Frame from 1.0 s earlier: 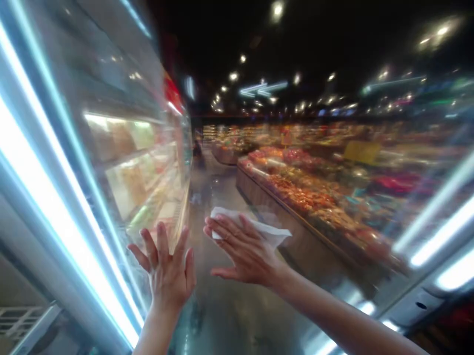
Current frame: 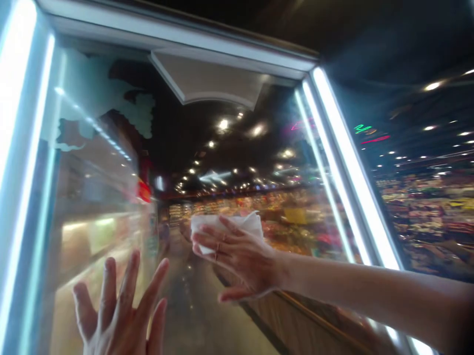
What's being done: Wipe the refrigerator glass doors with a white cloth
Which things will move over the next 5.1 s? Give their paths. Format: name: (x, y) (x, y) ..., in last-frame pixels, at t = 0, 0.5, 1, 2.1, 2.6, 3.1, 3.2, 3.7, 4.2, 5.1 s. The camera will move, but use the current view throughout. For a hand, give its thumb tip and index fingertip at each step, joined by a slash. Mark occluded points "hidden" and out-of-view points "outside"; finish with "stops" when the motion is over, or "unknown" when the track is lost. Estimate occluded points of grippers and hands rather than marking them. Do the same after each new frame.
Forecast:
white cloth: (228, 231) (305, 174) (304, 150) (166, 127) (179, 201) (270, 183) (290, 173) (332, 169) (319, 144) (220, 254)
left hand: (155, 301)/(166, 266) (264, 230)/(294, 201) (255, 187)/(275, 163) (98, 194)/(101, 166) (116, 256)/(112, 217) (218, 224)/(220, 191) (237, 217)/(241, 185) (306, 202)/(304, 174) (276, 200)/(269, 175) (156, 288)/(157, 247)
right hand: (219, 302)/(192, 250) (286, 227)/(274, 186) (287, 197)/(273, 160) (130, 184)/(124, 138) (174, 257)/(147, 207) (275, 227)/(247, 189) (290, 216)/(267, 179) (322, 199)/(314, 157) (300, 172)/(292, 137) (197, 326)/(193, 242)

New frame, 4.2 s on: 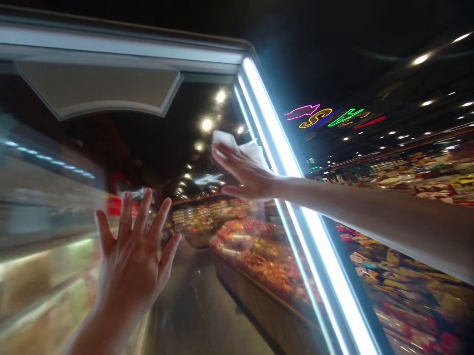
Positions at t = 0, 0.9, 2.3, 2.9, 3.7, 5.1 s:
white cloth: (238, 153) (65, 327) outside outside outside outside
left hand: (173, 232)/(167, 200) outside outside outside outside unknown
right hand: (221, 188)/(211, 146) outside/(12, 319) outside outside unknown

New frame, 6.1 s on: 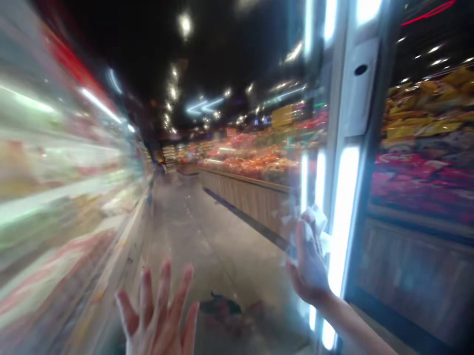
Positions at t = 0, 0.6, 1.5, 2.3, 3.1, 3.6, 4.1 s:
white cloth: (314, 229) (215, 324) (243, 262) (292, 217) (116, 251) (149, 256) (244, 258)
left hand: (190, 312)/(193, 284) (135, 343)/(129, 324) (185, 297)/(190, 278) (196, 274)/(209, 248) (47, 329)/(40, 290) (48, 331)/(38, 290) (158, 272)/(162, 245)
right hand: (283, 272)/(297, 240) (186, 341)/(178, 311) (215, 296)/(208, 261) (263, 255)/(262, 216) outside/(68, 288) (127, 337)/(101, 297) (235, 293)/(214, 261)

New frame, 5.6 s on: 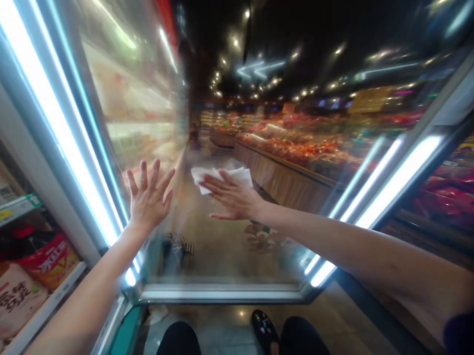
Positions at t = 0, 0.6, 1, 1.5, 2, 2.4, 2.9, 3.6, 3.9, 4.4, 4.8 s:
white cloth: (221, 178) (264, 150) (334, 164) (316, 217) (317, 162) (231, 147) (177, 219) (279, 209) (305, 227) (337, 225) (325, 210)
left hand: (172, 192)/(174, 170) (187, 186)/(194, 163) (246, 179)/(270, 157) (291, 190)/(328, 174) (242, 180)/(267, 160) (166, 177)/(171, 151) (142, 223)/(139, 205) (210, 231)/(216, 214) (244, 235)/(258, 219) (266, 240)/(290, 229) (254, 223)/(276, 209)
right hand: (211, 210)/(199, 182) (231, 198)/(227, 165) (285, 200)/(289, 171) (300, 228)/(296, 210) (274, 198)/(277, 169) (205, 198)/(198, 166) (168, 242)/(158, 224) (253, 235)/(249, 217) (278, 237)/(282, 219) (297, 240)/(321, 225) (282, 226)/(295, 204)

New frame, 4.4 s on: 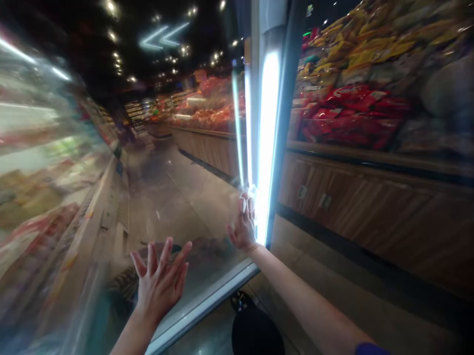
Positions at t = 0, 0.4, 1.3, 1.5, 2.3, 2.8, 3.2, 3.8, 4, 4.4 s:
white cloth: (249, 201) (227, 196) outside outside (184, 124) (193, 134) (93, 151) (85, 309) (103, 312) (112, 341)
left hand: (182, 266)/(189, 250) (150, 263)/(146, 248) outside outside (63, 226)/(35, 195) (109, 201)/(102, 166) outside outside outside outside
right hand: (225, 233)/(234, 210) (196, 236)/(196, 205) (6, 341)/outside (5, 336)/outside (171, 193)/(144, 156) (183, 176)/(160, 124) (105, 209)/(24, 160) (85, 344)/(50, 340) (103, 351)/outside outside

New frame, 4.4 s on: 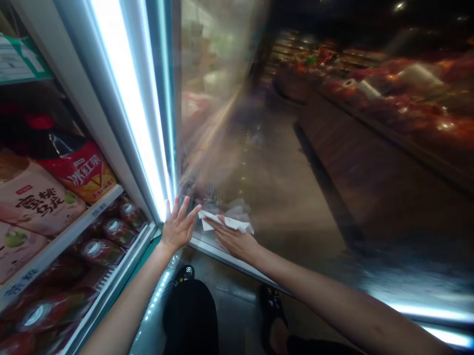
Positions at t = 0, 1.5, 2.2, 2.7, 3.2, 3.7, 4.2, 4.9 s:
white cloth: (225, 223) (404, 278) outside (445, 219) (324, 222) (307, 187) (359, 202) outside
left hand: (191, 220)/(199, 207) (387, 269)/outside (383, 254)/(463, 275) (305, 214)/(356, 213) (268, 200)/(304, 186) (251, 193)/(248, 163) (288, 205)/(302, 179) (368, 234)/(467, 227)
right hand: (220, 236)/(205, 225) (341, 262)/(375, 247) (408, 263)/outside (342, 230)/(371, 207) (288, 217)/(293, 198) (260, 205)/(260, 184) (306, 217)/(309, 200) (443, 253)/outside

